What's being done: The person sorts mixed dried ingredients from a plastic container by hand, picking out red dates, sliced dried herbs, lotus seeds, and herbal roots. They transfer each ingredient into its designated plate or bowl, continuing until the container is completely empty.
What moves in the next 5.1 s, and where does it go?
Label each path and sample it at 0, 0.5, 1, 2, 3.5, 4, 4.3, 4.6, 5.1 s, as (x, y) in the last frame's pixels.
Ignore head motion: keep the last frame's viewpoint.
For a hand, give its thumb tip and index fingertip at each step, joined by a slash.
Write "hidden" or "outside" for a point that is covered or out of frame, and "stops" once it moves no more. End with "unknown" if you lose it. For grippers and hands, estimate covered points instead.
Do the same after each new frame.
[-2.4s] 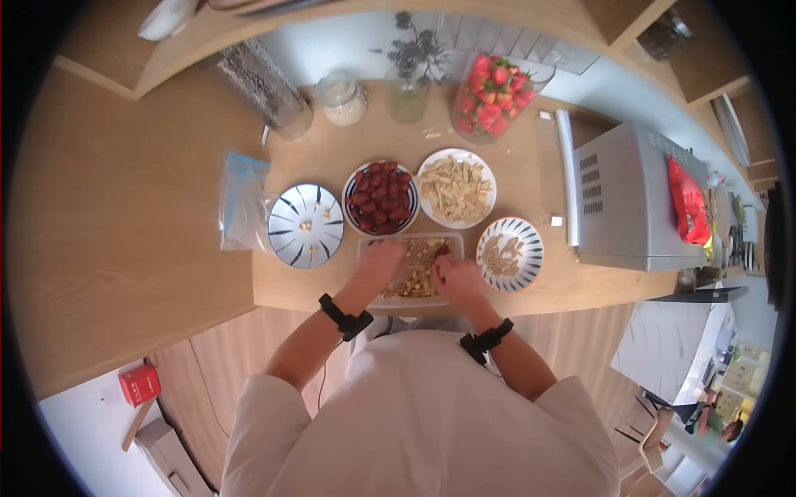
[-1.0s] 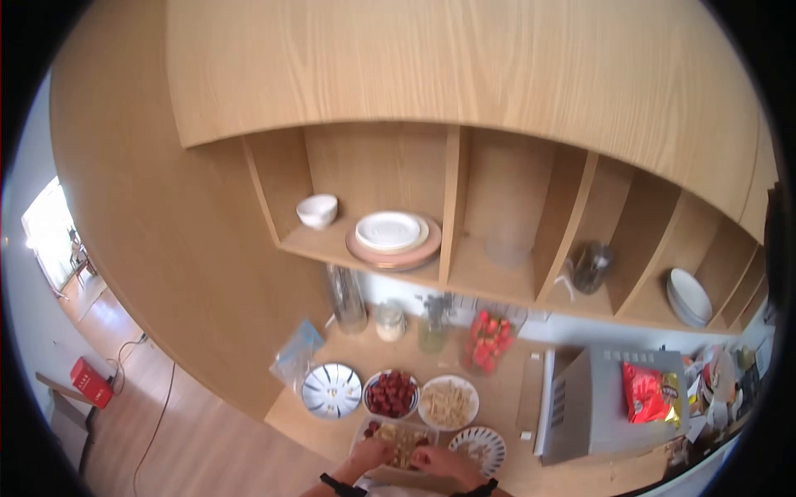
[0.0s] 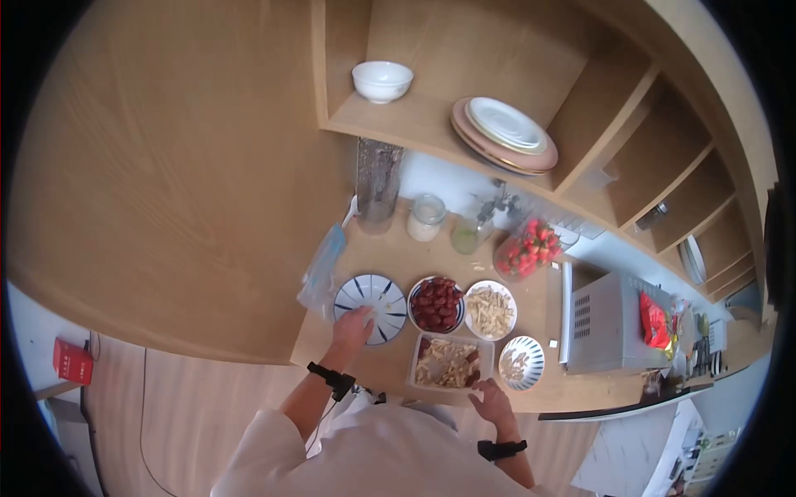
left hand: (371, 320)/(368, 315) (403, 361)/(403, 356) (451, 366)/(456, 354) (450, 364)/(450, 359) (420, 349)/(413, 337) (418, 351)/(413, 338) (421, 345)/(419, 327) (440, 343)/(444, 336) (440, 338)/(441, 336)
right hand: (470, 395)/(475, 388) (477, 395)/(480, 388) (496, 400)/(496, 397) (474, 382)/(475, 378) (478, 363)/(478, 359) (445, 363)/(448, 362) (438, 357)/(442, 357) (438, 356)/(440, 354) (453, 351)/(457, 342)

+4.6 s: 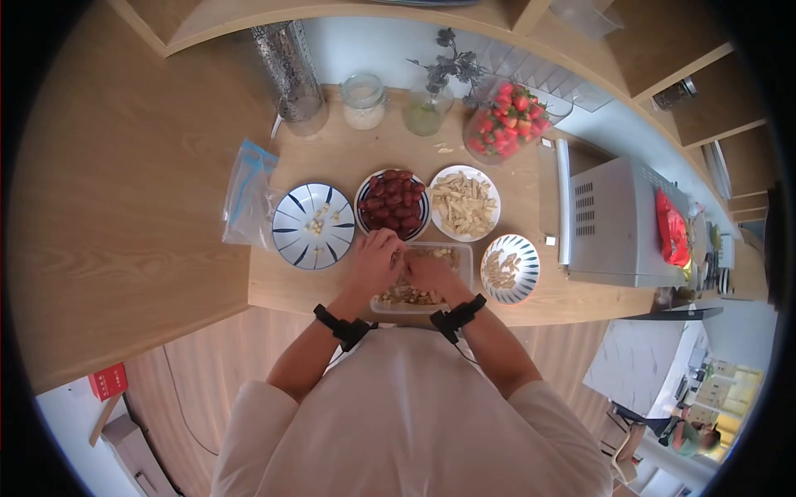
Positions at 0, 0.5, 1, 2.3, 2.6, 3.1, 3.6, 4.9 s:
dried red date: hidden (418, 254) (409, 184) hidden hidden hidden hidden hidden
right hand: (403, 268)/(408, 264) (413, 267)/(418, 253) (406, 189)/(415, 179) (441, 288)/(440, 286) (438, 286)/(438, 288) (427, 229)/(432, 220) (426, 223)/(432, 204) (440, 278)/(439, 278)

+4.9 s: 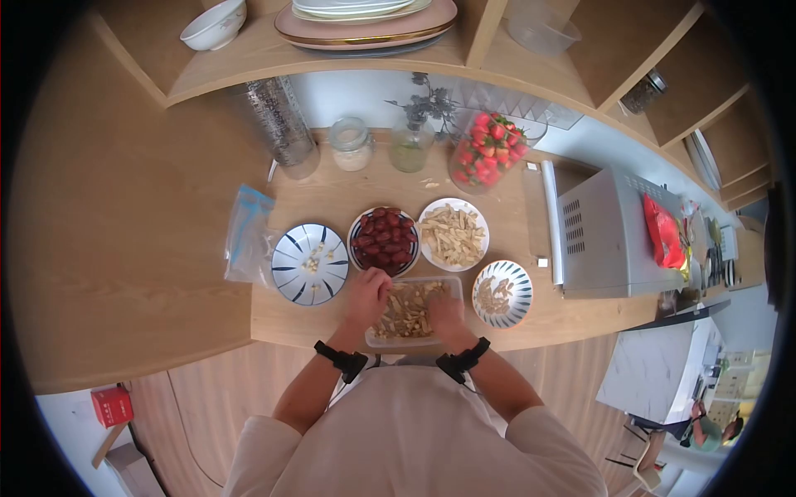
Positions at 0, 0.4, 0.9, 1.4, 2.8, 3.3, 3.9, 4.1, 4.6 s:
dried red date: hidden hidden (425, 305) (411, 246) hidden hidden hidden hidden hidden
right hand: (433, 308)/(433, 309) (434, 314)/(434, 314) (432, 316)/(430, 311) (411, 251)/(413, 236) (431, 321)/(429, 314) (432, 320)/(429, 317) (416, 326)/(411, 327) (416, 328)/(414, 328) (421, 326)/(412, 318)

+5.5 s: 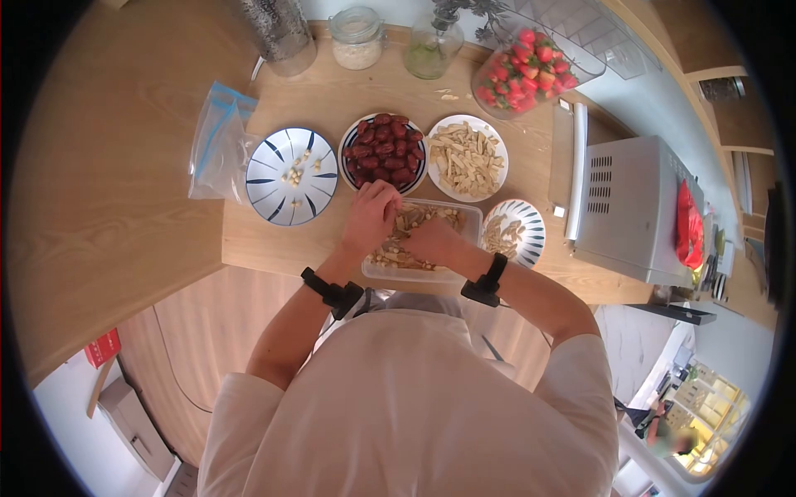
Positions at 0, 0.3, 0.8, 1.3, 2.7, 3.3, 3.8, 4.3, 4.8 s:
pinch of dried herbal root slices: hidden hidden hidden hidden hidden (438, 244) (438, 232) (471, 228) (532, 235)
right hand: (416, 247)/(415, 246) (417, 246)/(415, 247) (427, 240)/(426, 239) (432, 232)/(429, 218) (431, 266)/(427, 252) (437, 254)/(438, 246) (436, 241)/(442, 244) (472, 234)/(460, 232) (543, 235)/(541, 228)

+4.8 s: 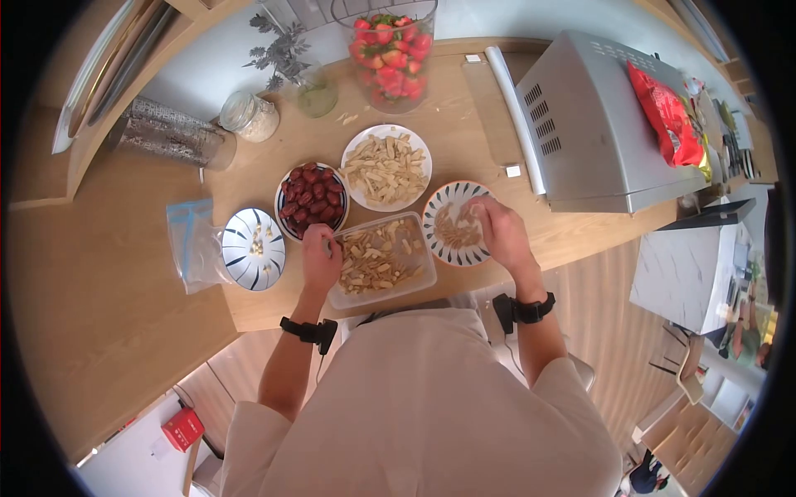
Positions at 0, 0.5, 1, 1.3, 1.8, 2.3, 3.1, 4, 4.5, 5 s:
right hand: (477, 211)/(474, 205) (413, 257)/(408, 246) (386, 268)/(373, 249) (380, 270)/(373, 258) (367, 265)/(367, 260) (366, 266)/(361, 259) (386, 248)/(386, 243) (427, 241)/(424, 227) (387, 282)/(380, 278) (383, 286)/(382, 286)

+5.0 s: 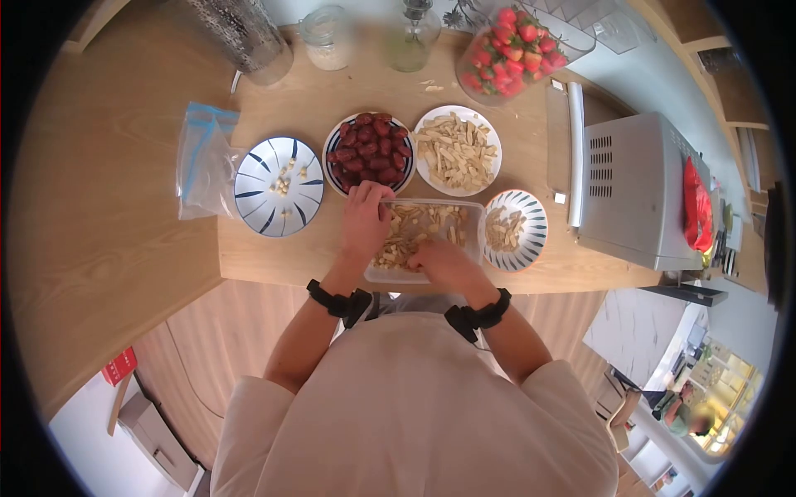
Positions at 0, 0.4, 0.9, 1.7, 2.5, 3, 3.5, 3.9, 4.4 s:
pinch of dried herb slices: hidden (414, 269) (417, 267) (465, 232) (510, 223) (481, 138) hidden hidden hidden
right hand: (421, 269)/(417, 267) (418, 275)/(417, 272) (418, 277)/(417, 272) (464, 239)/(462, 232) (521, 224)/(519, 220) (483, 148)/(478, 138) (527, 230)/(530, 220) (508, 240)/(520, 230) (516, 233)/(518, 231)

